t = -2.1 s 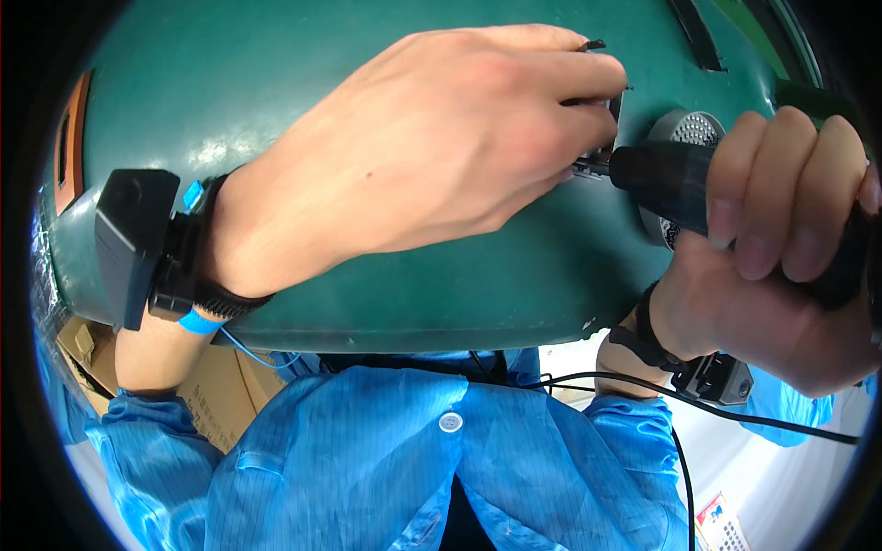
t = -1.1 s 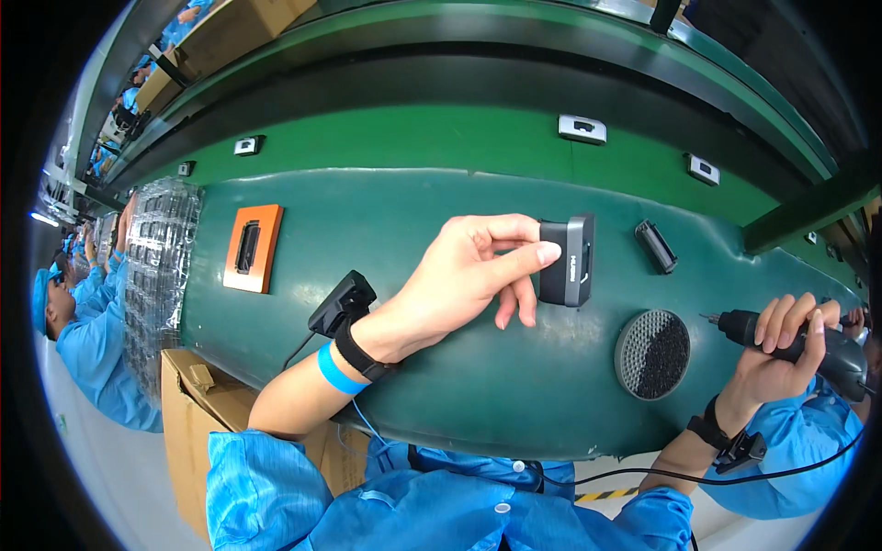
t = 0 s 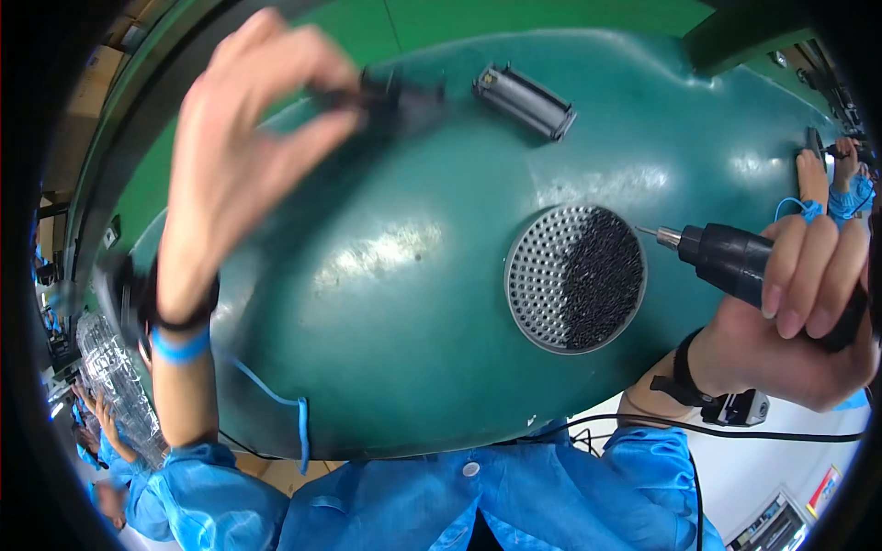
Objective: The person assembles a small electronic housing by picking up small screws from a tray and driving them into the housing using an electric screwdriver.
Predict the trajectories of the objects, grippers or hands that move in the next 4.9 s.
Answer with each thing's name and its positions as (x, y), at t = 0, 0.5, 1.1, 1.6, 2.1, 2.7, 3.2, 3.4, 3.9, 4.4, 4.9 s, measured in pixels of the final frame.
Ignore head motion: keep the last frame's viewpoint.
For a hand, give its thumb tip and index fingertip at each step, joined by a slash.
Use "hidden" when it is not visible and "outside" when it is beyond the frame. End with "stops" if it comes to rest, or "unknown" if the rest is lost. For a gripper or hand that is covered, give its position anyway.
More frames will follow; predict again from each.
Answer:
black electric screwdriver: (772, 273) (696, 246) (648, 230) (632, 236) (648, 197) (553, 208) (522, 215) (570, 201) (663, 210) (647, 199) (470, 212)
small black electronic housing: (390, 103) (386, 288) (421, 289) (427, 281) (472, 261) (481, 253) (480, 252) (478, 259) (451, 261) (459, 259) (481, 248)
left hand: (331, 117)/(340, 88) (365, 361)/(364, 309) (398, 349)/(397, 300) (401, 350)/(400, 301) (446, 327)/(446, 292) (452, 321)/(453, 295) (453, 315)/(453, 296) (450, 325)/(453, 290) (421, 329)/(426, 278) (432, 326)/(436, 282) (451, 315)/(451, 279)
right hand: (869, 316)/(859, 295) (836, 264)/(808, 252) (821, 232)/(766, 241) (816, 169)/(734, 214) unknown

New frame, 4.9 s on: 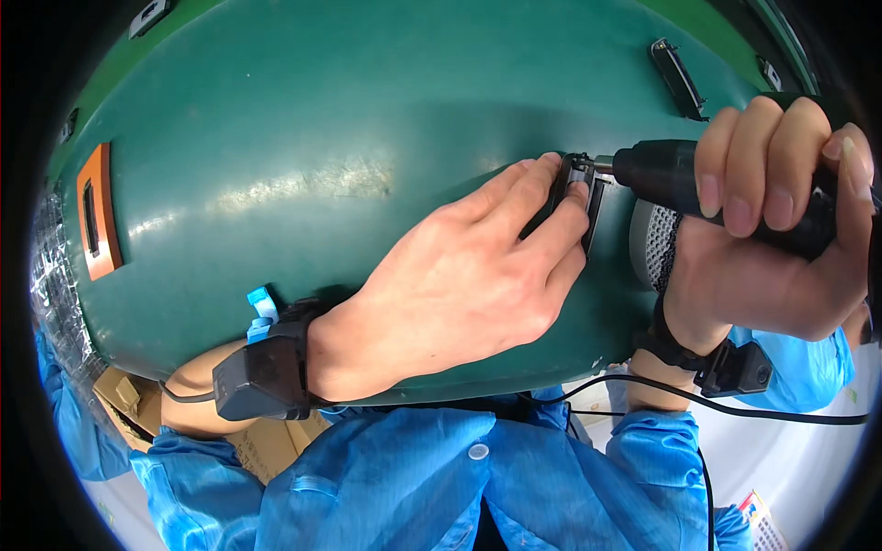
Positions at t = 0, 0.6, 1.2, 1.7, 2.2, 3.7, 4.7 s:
black electric screwdriver: (724, 186) (700, 185) (800, 259) (766, 235) (773, 245) (740, 257) (777, 268)
small black electronic housing: (579, 202) (579, 201) (560, 205) (557, 204) (586, 182) (602, 171) (591, 184)
left hand: (533, 258)/(554, 222) (538, 253)/(555, 224) (511, 260)/(555, 215) (504, 261)/(552, 212) (550, 237)/(582, 196) (551, 229)/(590, 190) (551, 240)/(590, 198)
right hand: (846, 207)/(812, 179) (834, 196)/(785, 189) (870, 277)/(850, 277) (845, 249)/(823, 242) (866, 252)/(855, 227) (837, 283)/(831, 246) (849, 295)/(855, 267)

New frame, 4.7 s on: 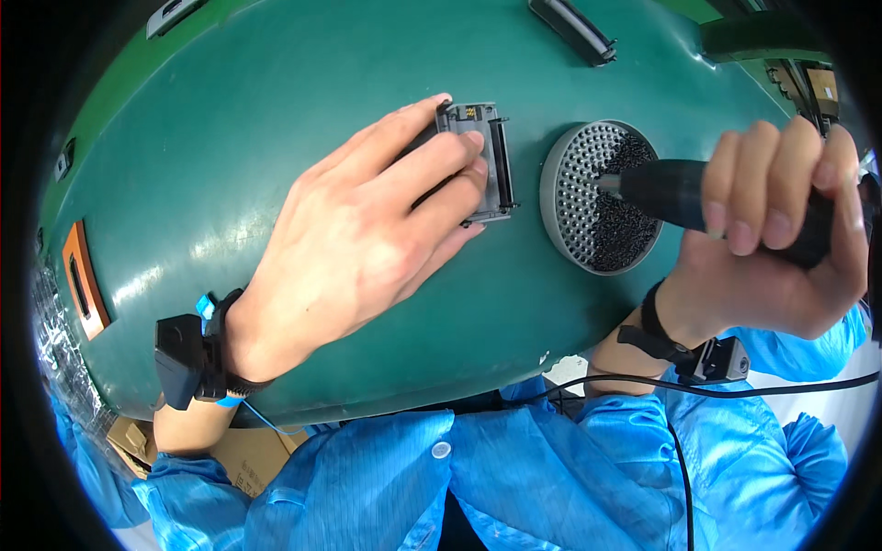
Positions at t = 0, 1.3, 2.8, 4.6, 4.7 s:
black electric screwdriver: (724, 200) (645, 182) (680, 164) (715, 225) (735, 260)
small black electronic housing: (473, 163) (487, 135) (487, 126) (478, 141) (463, 154)
left hand: (447, 231)/(470, 178) (438, 214)/(459, 162) (461, 207)/(460, 169) (456, 205)/(450, 168) (447, 216)/(435, 185)
right hand: (838, 215)/(835, 168) (826, 161)/(794, 117) (844, 145)/(809, 126) (617, 85)/(637, 111) (504, 140)/(581, 132)

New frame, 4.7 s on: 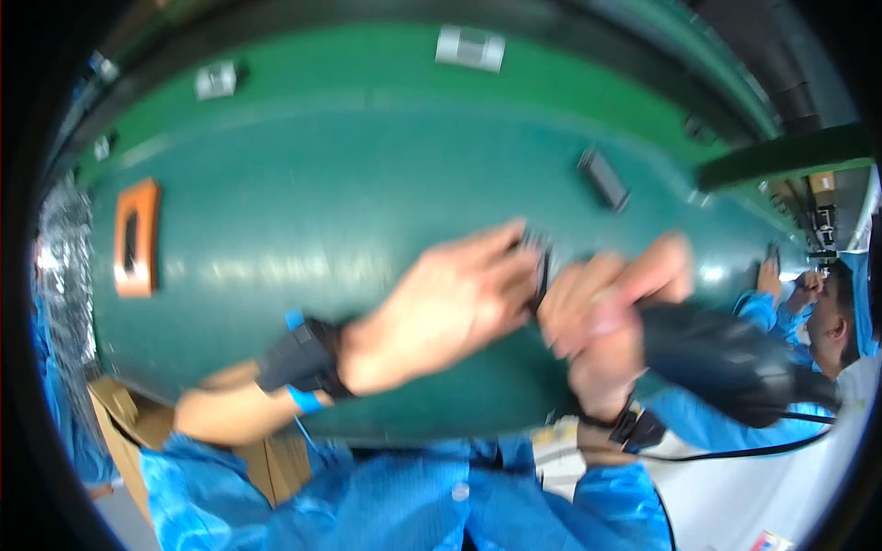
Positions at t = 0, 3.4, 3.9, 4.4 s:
black electric screwdriver: (682, 344) hidden (697, 289) (646, 282)
small black electronic housing: (531, 269) (419, 41) (419, 41) hidden
small black electronic housing: (470, 48) (480, 321) (494, 272) (498, 279)
left hand: (518, 312)/(517, 289) (466, 297)/(464, 287) (454, 331)/(470, 292) (457, 332)/(480, 290)

